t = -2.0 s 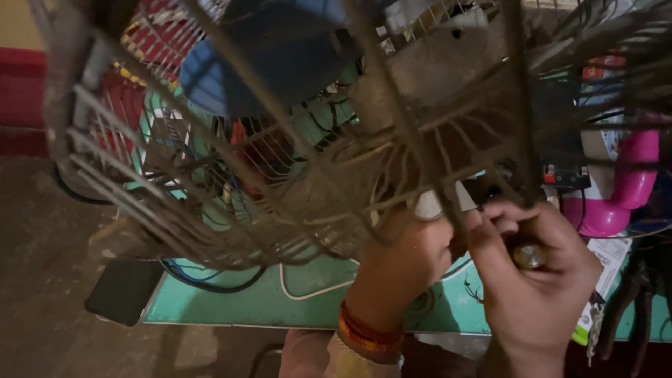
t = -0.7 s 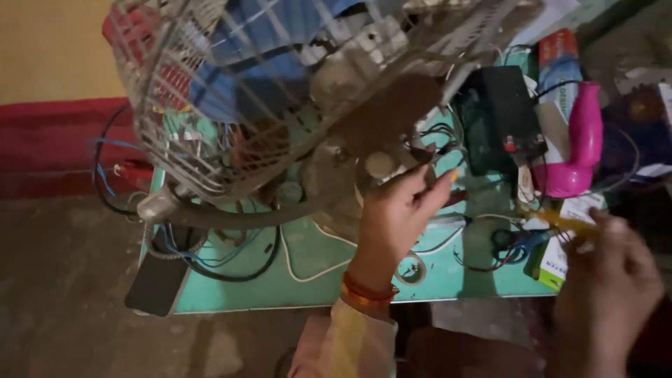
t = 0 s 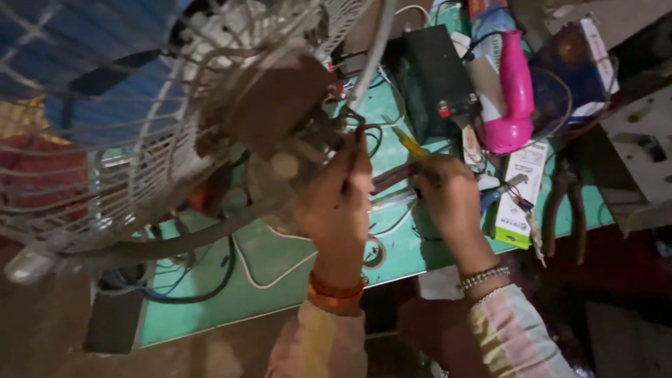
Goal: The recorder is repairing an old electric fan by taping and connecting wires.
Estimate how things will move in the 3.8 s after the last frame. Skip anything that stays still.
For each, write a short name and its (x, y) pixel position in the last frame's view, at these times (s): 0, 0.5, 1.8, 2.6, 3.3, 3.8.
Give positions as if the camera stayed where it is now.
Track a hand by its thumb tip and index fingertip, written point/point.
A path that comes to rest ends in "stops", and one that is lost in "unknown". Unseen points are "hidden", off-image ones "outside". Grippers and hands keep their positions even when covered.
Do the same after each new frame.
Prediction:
blue-handled scissors: (487, 197) (487, 197) (509, 184) (499, 156) (551, 211) (467, 205)
white and green box: (520, 194) (520, 194) (507, 198) (506, 183) stops
thin red and black wire with connector: (514, 193) (514, 193) hidden (486, 156) (461, 147) (461, 147)
left hand: (363, 152)/(354, 137) (373, 158)/(367, 140) (349, 154)/(362, 175) (472, 187)/(438, 154) (467, 161)/(450, 148) (461, 174)/(452, 162)
right hand: (427, 176)/(435, 161) (577, 218)/(597, 217) (509, 203)/(515, 166) (498, 172)/(517, 148) (535, 215)/(533, 205) (491, 215)/(480, 205)

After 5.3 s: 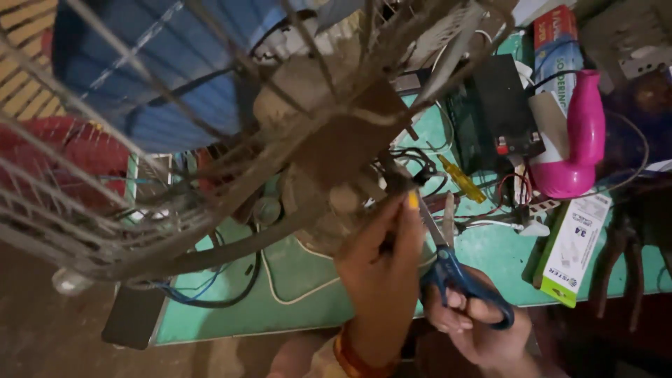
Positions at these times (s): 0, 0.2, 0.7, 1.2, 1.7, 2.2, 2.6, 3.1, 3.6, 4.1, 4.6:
blue-handled scissors: (449, 262) (446, 258) (438, 257) (429, 239) (426, 234) (424, 234) (427, 233) (427, 229) (429, 225) (496, 292) (582, 238)
small black capacitor: (388, 243) (389, 239) (382, 243) (371, 238) (368, 235) (368, 235) (369, 235) (368, 236) (369, 235) (313, 278) (298, 260)
left hand: (415, 209)/(407, 192) (419, 215)/(405, 195) (411, 207)/(406, 206) (399, 206)/(404, 220) (393, 205)/(401, 215) (393, 206)/(399, 212) (395, 203)/(401, 221) (396, 205)/(403, 223) (396, 204)/(402, 210) (338, 248)/(330, 234) (307, 260)/(294, 269)
right hand: (482, 303)/(459, 301) (476, 300)/(455, 296) (458, 297)/(428, 271) (446, 276)/(425, 259) (443, 270)/(419, 239) (438, 268)/(422, 254) (441, 266)/(420, 244) (438, 264)/(426, 252) (437, 262)/(423, 250) (504, 305)/(490, 281) (577, 268)/(590, 267)

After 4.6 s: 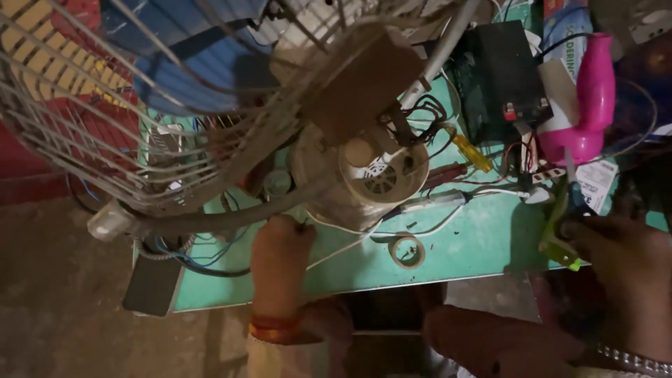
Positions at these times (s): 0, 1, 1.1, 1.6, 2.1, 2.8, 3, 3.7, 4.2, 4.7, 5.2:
blue-handled scissors: (574, 200) (524, 216) (530, 218) (535, 221) (517, 224) stops
black electrical tape roll: hidden hidden hidden hidden (233, 251) (414, 308) (428, 301) (424, 277) (431, 312) (456, 345) (453, 321)
left hand: (311, 227)/(299, 236) (308, 270)/(299, 248) (292, 241)/(285, 226) (290, 214)/(286, 206) (219, 266)/(225, 258) (379, 342)/(392, 327) (413, 341)/(421, 318) (433, 308)/(429, 293) (414, 354)/(413, 340) (426, 365)/(437, 343) (414, 334)/(425, 316)
right hand: (570, 229)/(583, 228) (529, 219)/(537, 223) (550, 215)/(552, 221) (546, 207)/(541, 215) (458, 236)/(459, 228) (437, 298)/(432, 270) (441, 295)/(433, 268) (443, 271)/(446, 259) (477, 262)/(465, 267) (498, 330)/(469, 323) (489, 314)/(457, 301)

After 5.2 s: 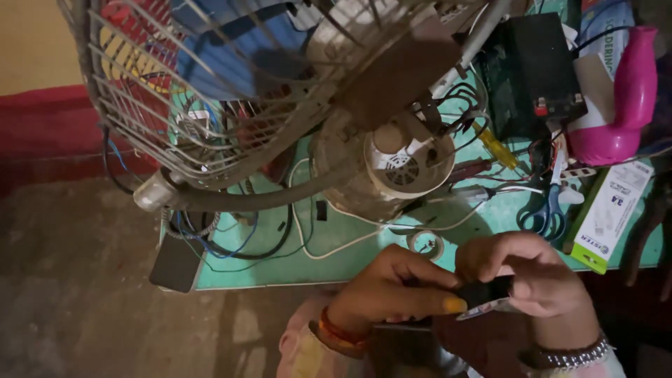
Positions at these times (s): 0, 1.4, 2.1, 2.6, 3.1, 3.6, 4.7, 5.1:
black electrical tape roll: (485, 296) (481, 165) (502, 144) (502, 164) (490, 162) (497, 165) (472, 173) (504, 185)
left hand: (447, 305)/(457, 290) (453, 135)/(447, 101) (462, 140)/(454, 104) (462, 142)/(456, 118) (457, 143)/(451, 101) (461, 156)/(458, 129) (444, 200)/(440, 175) (459, 159)/(450, 147)
right hand: (521, 290)/(489, 278) (484, 117)/(479, 114) (470, 116)/(477, 107) (487, 130)/(490, 123) (469, 127)/(476, 120) (486, 132)/(487, 127) (460, 138)/(464, 136) (528, 158)/(512, 142)

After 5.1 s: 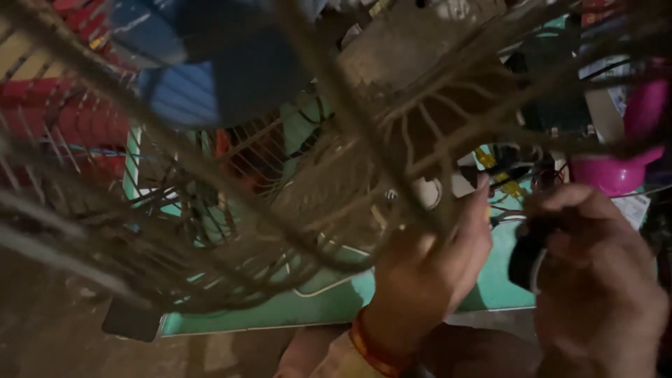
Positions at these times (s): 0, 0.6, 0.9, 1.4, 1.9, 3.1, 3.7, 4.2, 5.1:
black electrical tape roll: (530, 255) (522, 231) (542, 234) (512, 257) (513, 250) (550, 221) (559, 235) (515, 154) hidden
left hand: (478, 220)/(471, 209) (475, 192)/(487, 162) (477, 207)/(488, 165) (474, 208)/(491, 166) (482, 198)/(478, 174) (486, 199)/(478, 176) (485, 196)/(479, 177) (480, 197)/(482, 186) (476, 186)/(482, 164)
right hand: (561, 225)/(542, 204) (506, 182)/(513, 180) (502, 192)/(515, 193) (553, 228)/(523, 194) (595, 246)/(526, 200) (588, 199)/(564, 195) (569, 215)/(555, 204) (535, 150)/(513, 133) unknown

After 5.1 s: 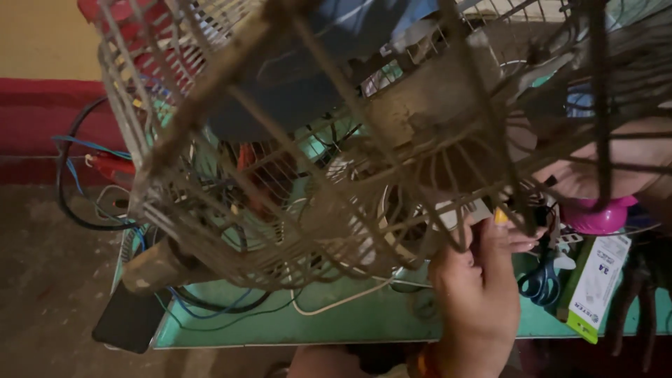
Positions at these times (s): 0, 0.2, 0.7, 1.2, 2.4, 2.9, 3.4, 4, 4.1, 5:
black electrical tape roll: hidden hidden hidden hidden hidden hidden (535, 184) (529, 194) (528, 196) (513, 233)
left hand: (496, 223)/(501, 204) (492, 219)/(503, 205) (480, 217)/(499, 219) (501, 218)/(508, 203) (515, 211)/(496, 176) (524, 208)/(506, 204) (524, 208)/(509, 216) (515, 212)/(510, 214) (512, 211)/(504, 218) (500, 211)/(486, 203)

